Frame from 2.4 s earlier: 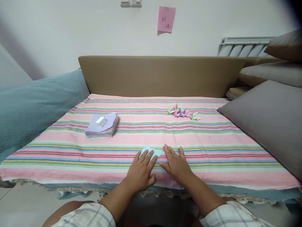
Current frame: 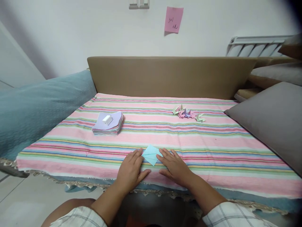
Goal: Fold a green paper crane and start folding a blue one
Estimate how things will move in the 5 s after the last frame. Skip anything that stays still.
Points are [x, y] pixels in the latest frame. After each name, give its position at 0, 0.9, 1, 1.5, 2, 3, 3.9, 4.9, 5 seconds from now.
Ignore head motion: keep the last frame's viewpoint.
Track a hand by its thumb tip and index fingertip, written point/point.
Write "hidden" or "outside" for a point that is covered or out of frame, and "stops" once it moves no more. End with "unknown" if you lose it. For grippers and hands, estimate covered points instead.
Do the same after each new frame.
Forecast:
left hand: [149, 171]/[147, 158] [147, 149]/[149, 151] [146, 146]/[148, 146] [163, 177]/[161, 154] [160, 177]/[159, 159] [157, 175]/[158, 160] [157, 175]/[158, 159] [155, 166]/[156, 154] [146, 154]/[149, 148]
right hand: [159, 173]/[156, 156] [162, 155]/[159, 150] [162, 153]/[159, 152] [163, 151]/[162, 148] [167, 154]/[163, 152] [165, 163]/[159, 158] [162, 162]/[156, 151] [163, 161]/[158, 155] [163, 160]/[158, 155]

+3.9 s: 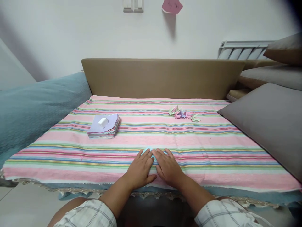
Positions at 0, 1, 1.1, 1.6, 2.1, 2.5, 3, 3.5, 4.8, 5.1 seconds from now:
left hand: [154, 177]/[155, 161] [152, 168]/[153, 156] [143, 157]/[145, 150] [139, 156]/[144, 154] [147, 157]/[148, 156] [154, 163]/[154, 154] [153, 167]/[152, 163] [154, 162]/[154, 152] [155, 157]/[155, 157] [154, 157]/[152, 157]
right hand: [158, 164]/[152, 152] [160, 163]/[155, 156] [160, 162]/[155, 157] [156, 157]/[155, 156] [156, 158]/[153, 152] [156, 158]/[154, 153] [156, 158]/[154, 155] [158, 157]/[156, 156] [162, 155]/[162, 157] [163, 155]/[161, 157]

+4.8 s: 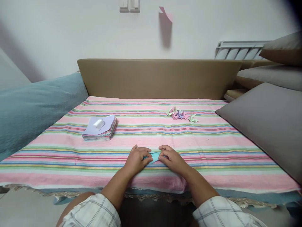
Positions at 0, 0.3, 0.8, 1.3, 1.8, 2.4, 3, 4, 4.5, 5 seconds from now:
light blue origami paper: [154, 156] [153, 156] [155, 156] [154, 156] [151, 155] [149, 156] stops
left hand: [152, 160]/[152, 159] [151, 159]/[149, 160] [153, 159]/[152, 158] [151, 159]/[150, 159] [151, 159]/[147, 160] [142, 161]/[143, 158] [142, 160]/[140, 163] [142, 160]/[138, 162] [139, 160]/[134, 159] [145, 173]/[152, 167]
right hand: [159, 158]/[159, 159] [160, 157]/[159, 159] [161, 159]/[160, 159] [161, 156]/[160, 158] [157, 158]/[155, 155] [154, 159]/[154, 159] [151, 158]/[154, 161] [151, 159]/[154, 161] [151, 159]/[149, 159] [152, 159]/[151, 157]

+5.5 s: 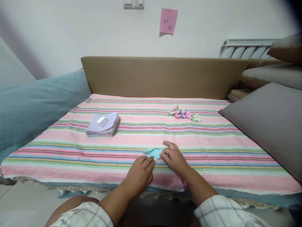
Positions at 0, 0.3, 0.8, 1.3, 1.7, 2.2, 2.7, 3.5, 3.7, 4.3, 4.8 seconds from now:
left hand: [151, 172]/[158, 162] [150, 171]/[158, 162] [150, 172]/[159, 160] [151, 172]/[160, 160] [152, 173]/[160, 160] [154, 169]/[160, 159] [157, 167]/[158, 156] [145, 153]/[146, 152] [143, 154]/[145, 152] [140, 154]/[142, 155] [146, 153]/[147, 153]
right hand: [161, 154]/[161, 156] [161, 154]/[162, 156] [164, 153]/[164, 155] [165, 155]/[164, 155] [172, 151]/[167, 148] [163, 153]/[161, 152] [162, 153]/[158, 152] [163, 153]/[158, 152] stops

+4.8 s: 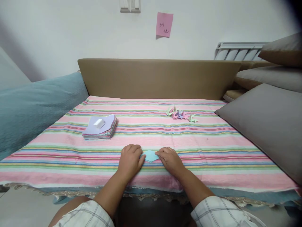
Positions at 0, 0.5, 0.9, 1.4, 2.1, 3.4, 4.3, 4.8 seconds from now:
left hand: [144, 155]/[145, 155] [154, 167]/[156, 159] [155, 167]/[156, 159] stops
right hand: [158, 155]/[154, 154] [160, 155]/[157, 154] [162, 154]/[158, 155] [164, 155]/[158, 153] [162, 152]/[162, 154] [164, 158]/[156, 152] [160, 166]/[158, 156] [159, 164]/[156, 153]

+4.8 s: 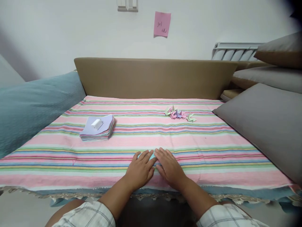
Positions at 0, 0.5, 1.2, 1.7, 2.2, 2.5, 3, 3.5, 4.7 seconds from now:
light blue origami paper: [153, 155] [151, 154] [148, 156] [148, 156] [145, 157] stops
left hand: [154, 168]/[157, 159] [151, 168]/[154, 155] [145, 173]/[143, 151] [144, 175]/[147, 161] [138, 160]/[139, 151] [138, 159]/[140, 153] [139, 158]/[140, 156] [140, 157]/[145, 154] [140, 156]/[142, 155]
right hand: [158, 164]/[154, 153] [154, 165]/[151, 152] [152, 171]/[149, 159] [152, 170]/[149, 159] [151, 164]/[149, 158] [149, 163]/[147, 156] [149, 163]/[147, 156] stops

